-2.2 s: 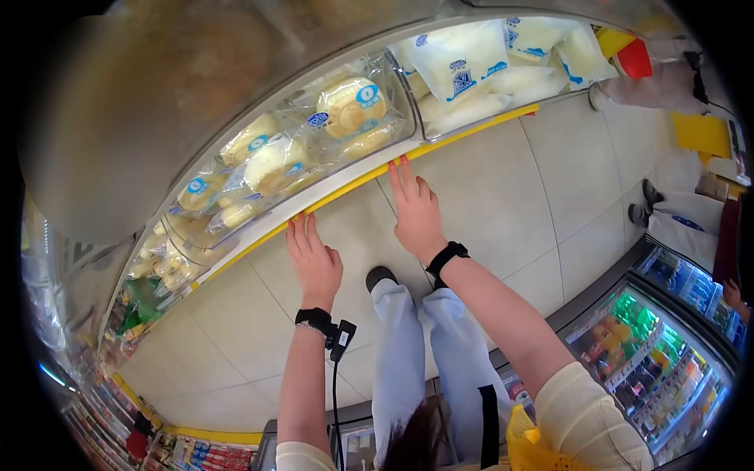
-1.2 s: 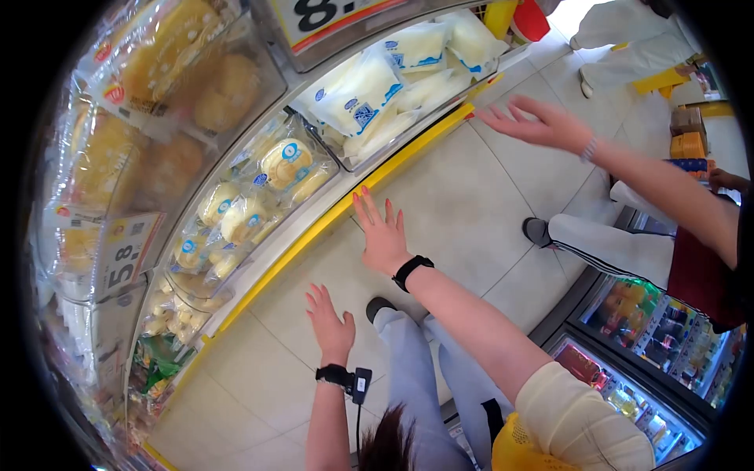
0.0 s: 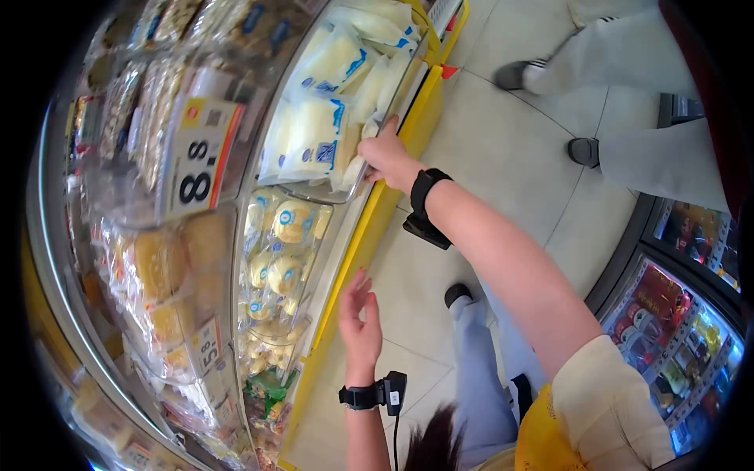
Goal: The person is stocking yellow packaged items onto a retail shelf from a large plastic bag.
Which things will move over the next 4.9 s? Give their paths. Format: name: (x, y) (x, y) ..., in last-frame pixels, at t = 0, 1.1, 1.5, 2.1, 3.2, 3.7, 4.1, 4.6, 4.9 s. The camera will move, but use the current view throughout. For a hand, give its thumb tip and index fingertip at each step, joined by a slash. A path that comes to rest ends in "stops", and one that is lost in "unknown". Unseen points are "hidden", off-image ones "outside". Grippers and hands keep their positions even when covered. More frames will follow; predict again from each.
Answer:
clear bin of white cake packs: (336, 104) (427, 111) (415, 116) (402, 119) (402, 113) (404, 106) (404, 112) (405, 121) (399, 124)
clear plastic bag of yellow packets: hidden (296, 66) (296, 66) (255, 79) (251, 77) (281, 69) (290, 78) (277, 104) (250, 123)
left hand: (376, 294)/(366, 271) (305, 150)/(290, 132) (273, 115)/(277, 108) (260, 98)/(228, 91) (225, 104)/(217, 98) (249, 106)/(252, 119) (259, 134)/(265, 142) (264, 184)/(267, 188) (220, 234)/(224, 238)
right hand: (359, 141)/(395, 112) (486, 181)/(488, 141) (489, 188)/(483, 152) (497, 187)/(490, 163) (498, 188)/(491, 163) (501, 180)/(488, 151) (502, 173)/(488, 148) (509, 177)/(496, 156) (513, 174)/(507, 159)

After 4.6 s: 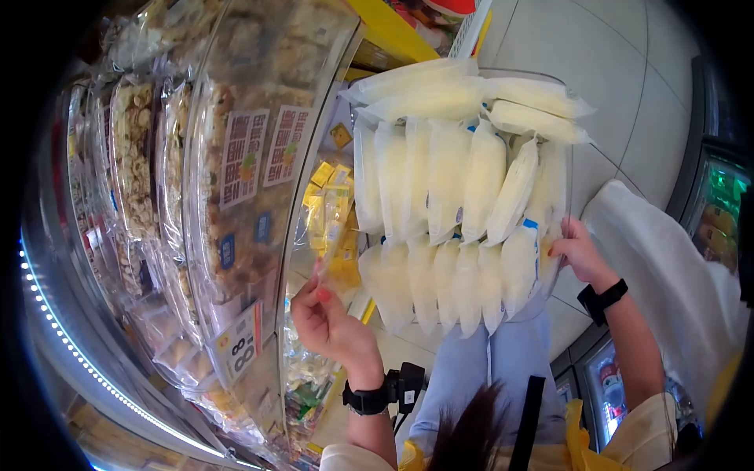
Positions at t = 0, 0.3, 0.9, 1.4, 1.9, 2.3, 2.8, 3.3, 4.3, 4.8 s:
clear bin of white cake packs: (462, 194) (460, 201) (465, 194) (458, 187) (462, 189) (435, 180) (421, 186) (418, 187) (417, 201) (401, 203)
clear plastic bag of yellow packets: (330, 224) (312, 284) (345, 396) (410, 411) (480, 423) (433, 408) (447, 408) (430, 398) (422, 310) hidden
left hand: (319, 285)/(323, 291) (291, 357)/(296, 360) (307, 466)/outside outside outside outside (413, 465)/(416, 467) (399, 452)/(405, 452) (413, 332)/(417, 328) (397, 292)/(397, 288)
right hand: (553, 250)/(544, 222) (558, 251)/(555, 231) (561, 244)/(552, 216) (545, 254)/(539, 214) (544, 256)/(539, 213) (483, 263)/(490, 219) (443, 270)/(458, 223) (461, 234)/(474, 205) (481, 218)/(467, 209) (480, 226)/(468, 217)

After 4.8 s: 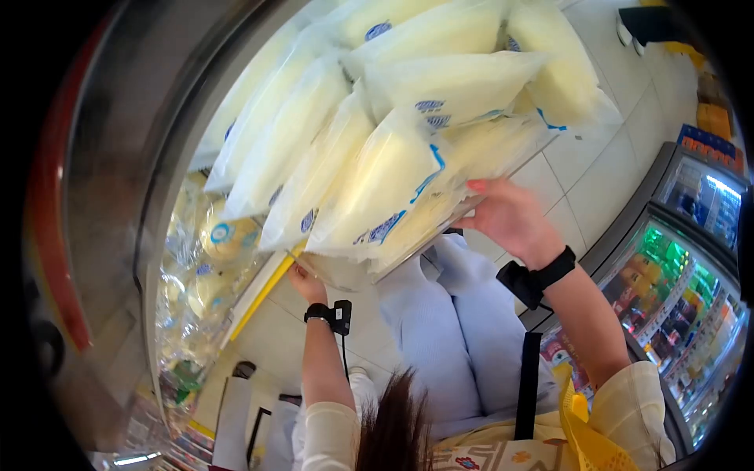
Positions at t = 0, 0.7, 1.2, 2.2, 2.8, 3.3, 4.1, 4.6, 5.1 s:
clear bin of white cake packs: (371, 124) (418, 130) (428, 136) (443, 139) (435, 136) (432, 132) (404, 107) (405, 102) (424, 95)
small yellow packet: (338, 18) (338, 18) (338, 18) hidden hidden hidden (395, 276) hidden hidden
left hand: (302, 261)/(303, 257) (252, 323)/(266, 307) (270, 48)/(257, 40) (333, 41)/(321, 29) (297, 34)/(291, 19) (416, 344)/(423, 319) (385, 238)/(388, 239) (342, 215)/(331, 201) (327, 229)/(320, 220)
right hand: (476, 180)/(454, 168) (483, 243)/(473, 201) (495, 242)/(483, 206) (498, 244)/(484, 208) (495, 237)/(483, 208) (499, 235)/(485, 202) (477, 153)/(470, 130) (500, 119)/(481, 99) (517, 131)/(497, 103)

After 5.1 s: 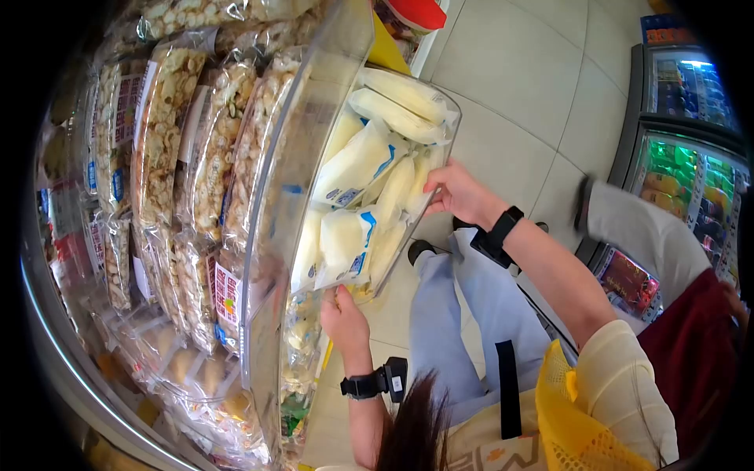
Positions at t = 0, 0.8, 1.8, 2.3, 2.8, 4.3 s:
clear bin of white cake packs: (365, 183) (332, 181) (336, 200) stops
clear plastic bag of yellow packets: hidden (368, 279) (372, 277) (388, 291) outside hidden
small yellow packet: hidden (382, 182) (486, 294) (481, 300) (601, 362) hidden
left hand: (343, 281)/(341, 276) (381, 302)/(360, 291) (376, 312)/(361, 300) (387, 317)/(391, 314) outside unknown
right hand: (423, 181)/(414, 157) (369, 173)/(368, 153) (480, 296)/(478, 288) (474, 302)/(471, 293) (598, 373)/(592, 334) unknown

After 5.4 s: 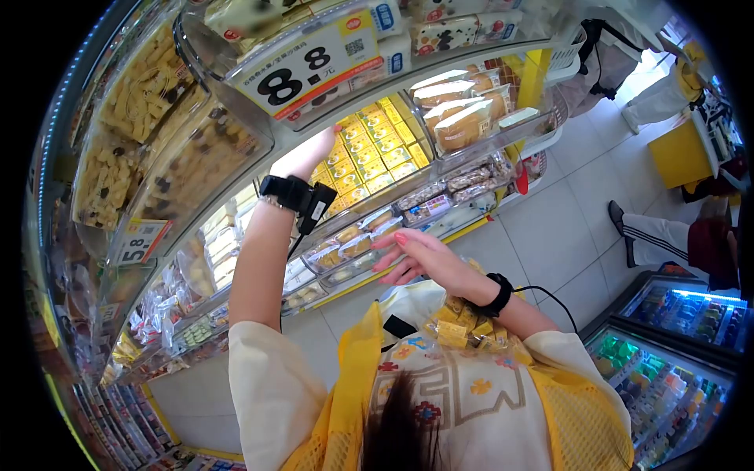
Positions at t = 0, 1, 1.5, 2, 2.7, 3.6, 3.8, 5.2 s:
clear plastic bag of yellow packets: (469, 324) (457, 316) (450, 323) (413, 278) (454, 318) (450, 303) (442, 304) (451, 310)
small yellow packet: hidden hidden hidden hidden hidden (419, 286) (377, 237) hidden
left hand: (337, 131)/(333, 110) (440, 346)/(456, 310) (431, 332)/(436, 326) (387, 287)/(406, 279) (387, 296)/(406, 295) (394, 316)/(404, 290) (373, 261)/(383, 226) (348, 116)/(338, 110)
right hand: (398, 233)/(376, 243) (382, 246)/(364, 251) (371, 253)/(355, 258) (501, 253)/(466, 220) (403, 284)/(387, 287) (411, 267)/(395, 277) (419, 260)/(403, 269) (428, 262)/(411, 266)

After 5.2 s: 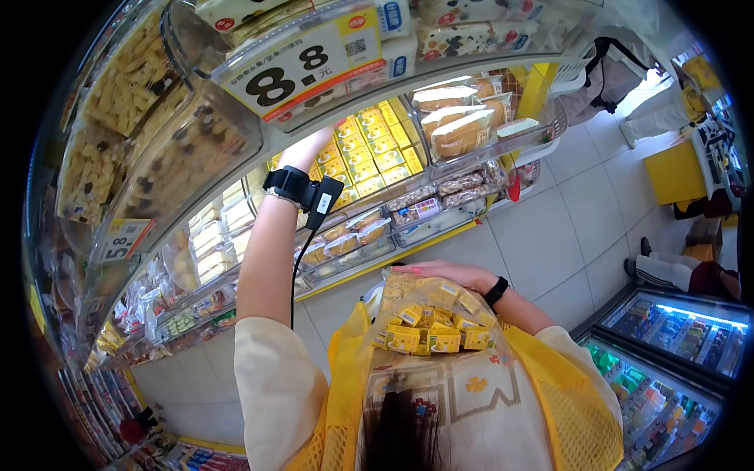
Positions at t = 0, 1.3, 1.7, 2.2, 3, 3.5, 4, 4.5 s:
small yellow packet: hidden hidden (415, 300) (391, 207) (364, 108) (363, 112) hidden hidden
left hand: (342, 113)/(332, 106) (413, 341)/(427, 314) (421, 347)/(429, 321) (423, 339)/(424, 311) (358, 106)/(350, 88) (361, 105)/(355, 95) (361, 128)/(357, 105) (396, 385)/(407, 375)

